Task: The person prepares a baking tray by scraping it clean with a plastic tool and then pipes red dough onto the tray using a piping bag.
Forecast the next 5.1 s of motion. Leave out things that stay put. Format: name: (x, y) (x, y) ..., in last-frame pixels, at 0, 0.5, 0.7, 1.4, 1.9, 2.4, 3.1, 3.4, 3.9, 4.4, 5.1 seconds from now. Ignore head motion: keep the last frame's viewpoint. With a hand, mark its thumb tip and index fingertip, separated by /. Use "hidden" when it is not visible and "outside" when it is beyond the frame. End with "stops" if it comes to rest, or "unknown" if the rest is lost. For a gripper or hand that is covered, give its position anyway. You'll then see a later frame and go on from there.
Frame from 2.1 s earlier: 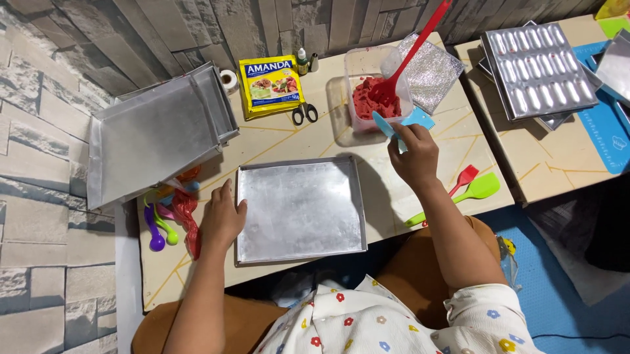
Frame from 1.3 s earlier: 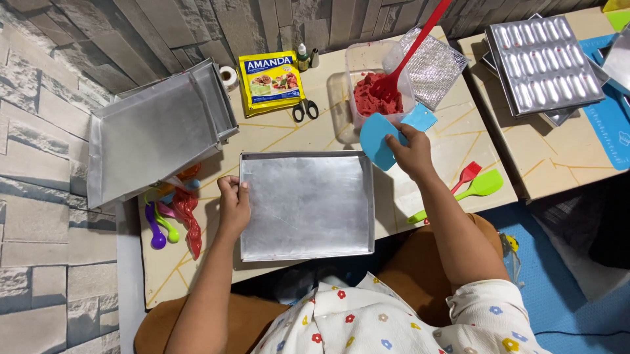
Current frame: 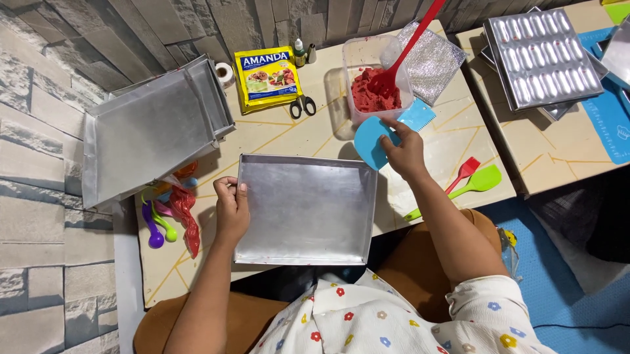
rectangular metal baking tray: (305, 210) (305, 210) (305, 210) (302, 203) (303, 202) (304, 202) (301, 197) (299, 193) stops
rounded blue plastic scraper: (374, 142) (376, 130) (398, 109) (414, 93) (391, 94) (384, 97) (409, 101) (379, 122) (366, 127) (365, 124) (357, 126)
right hand: (386, 135)/(386, 118) (389, 127)/(391, 109) (405, 119)/(419, 97) (417, 107)/(438, 79) (405, 108)/(404, 100) (402, 112)/(395, 104) (419, 110)/(419, 100) (391, 124)/(390, 120) (375, 130)/(375, 122) (376, 133)/(373, 123) (371, 135)/(370, 127)

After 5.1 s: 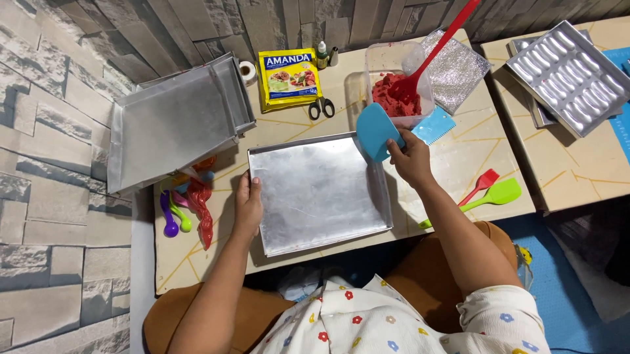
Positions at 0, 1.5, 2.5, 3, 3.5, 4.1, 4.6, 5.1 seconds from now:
rectangular metal baking tray: (319, 194) (345, 204) (340, 207) (339, 206) (332, 199) (336, 203) (337, 204) (339, 207)
rounded blue plastic scraper: (377, 132) (307, 188) (299, 183) (297, 175) (296, 182) (296, 178) stops
left hand: (255, 180)/(254, 168) (287, 191)/(280, 172) (276, 194)/(273, 180) (278, 193)/(273, 177) (267, 188)/(263, 171) (273, 191)/(270, 174) (281, 194)/(271, 175) (289, 206)/(272, 178)
right hand: (391, 141)/(390, 133) (330, 195)/(312, 190) (320, 191)/(301, 179) (319, 180)/(300, 169) (319, 184)/(298, 177) (321, 184)/(301, 176) (319, 185)/(299, 176) (320, 181)/(301, 171)

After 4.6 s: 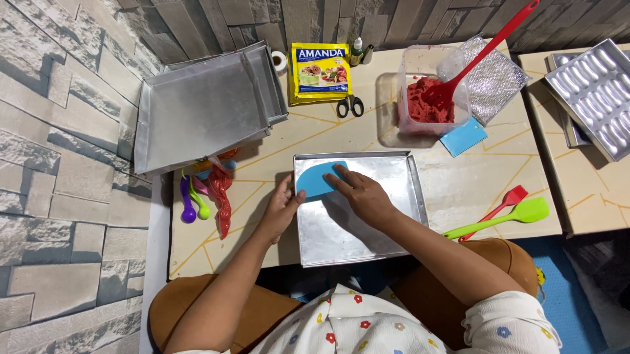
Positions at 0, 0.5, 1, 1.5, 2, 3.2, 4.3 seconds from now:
rectangular metal baking tray: (359, 208) (360, 211) (349, 204) (332, 189) (331, 188) (326, 181) (335, 180)
rounded blue plastic scraper: (321, 179) (322, 175) (365, 134) (471, 103) (461, 116) (418, 132) (358, 151)
left hand: (304, 193)/(294, 172) (309, 205)/(294, 175) (292, 188)/(284, 172) (272, 179)/(266, 167) (269, 179)/(263, 168) (264, 177)/(258, 166) (284, 189)/(272, 165)
right hand: (344, 187)/(325, 176) (345, 183)/(327, 171) (379, 148)/(374, 144) (483, 116)/(482, 112) (468, 127)/(491, 107) (431, 145)/(437, 117) (370, 162)/(372, 139)

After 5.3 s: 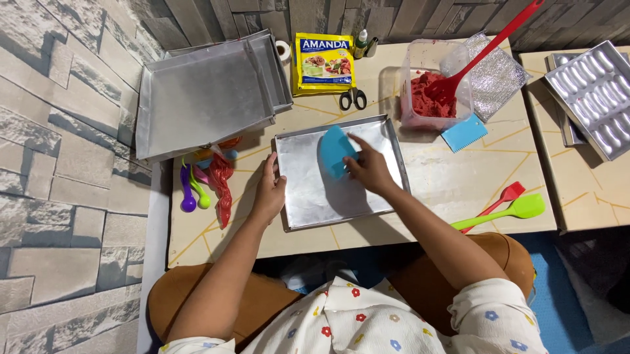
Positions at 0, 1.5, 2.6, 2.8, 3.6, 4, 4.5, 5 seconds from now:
rounded blue plastic scraper: (336, 151) (475, 116) (488, 120) stops
piping bag with red dough: (222, 185) (222, 185) (225, 190) (228, 185) (250, 178) (309, 155) (352, 165) (348, 149)
left hand: (282, 180)/(272, 155) (285, 181)/(276, 156) (218, 156)/(213, 161) (213, 157)/(212, 166) (246, 175)/(253, 171) (306, 187)/(320, 180) (310, 174)/(329, 161) (340, 169)/(340, 164)
right hand: (346, 160)/(349, 134) (479, 132)/(492, 119) (455, 124)/(454, 114) (445, 129)/(445, 118) (401, 150)/(395, 141) (342, 202)/(337, 180) (373, 170)/(371, 177) (370, 144)/(365, 139)

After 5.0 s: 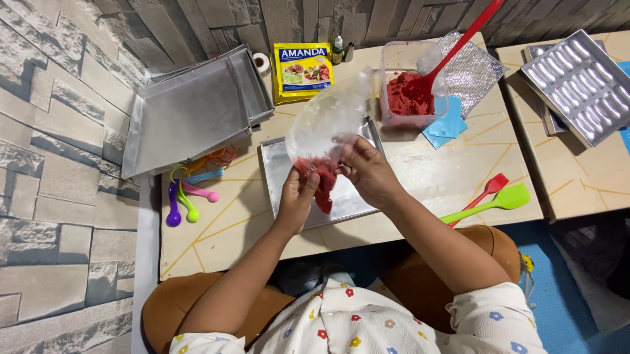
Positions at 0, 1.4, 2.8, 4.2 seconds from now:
piping bag with red dough: (323, 152) (307, 162) (321, 167) (307, 192)
left hand: (317, 172)/(317, 167) (287, 162)/(295, 168) (262, 193)/(279, 162) (326, 228)/(320, 197)
right hand: (344, 147)/(339, 142) (323, 174)/(326, 176) (362, 140)/(350, 145) (328, 164)/(330, 166)

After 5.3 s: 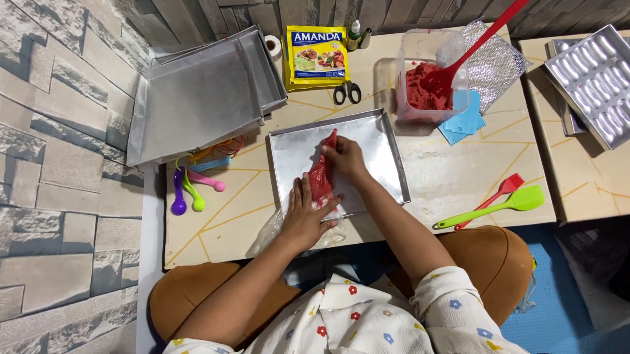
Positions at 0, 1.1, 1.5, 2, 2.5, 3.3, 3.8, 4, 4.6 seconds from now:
rounded blue plastic scraper: (467, 114) (467, 114) (467, 114) (469, 110) (478, 105) (337, 163) (339, 166) (341, 164) (320, 186)
piping bag with red dough: (318, 183) (330, 172) (332, 171) (332, 171) (330, 171) (334, 175) (339, 173) (340, 173) (341, 166)
left hand: (339, 221)/(341, 198) (338, 206)/(333, 180) (307, 189)/(304, 167) (324, 205)/(323, 182) (338, 226)/(331, 197) (343, 240)/(336, 208) (330, 206)/(314, 194) (323, 210)/(306, 207) (322, 215)/(319, 217)
right hand: (321, 148)/(322, 143) (404, 152)/(399, 138) (472, 142)/(473, 129) (448, 120)/(484, 106) (462, 127)/(500, 104) (352, 173)/(347, 165) (350, 173)/(346, 160) (350, 172)/(344, 155) (333, 190)/(323, 184)

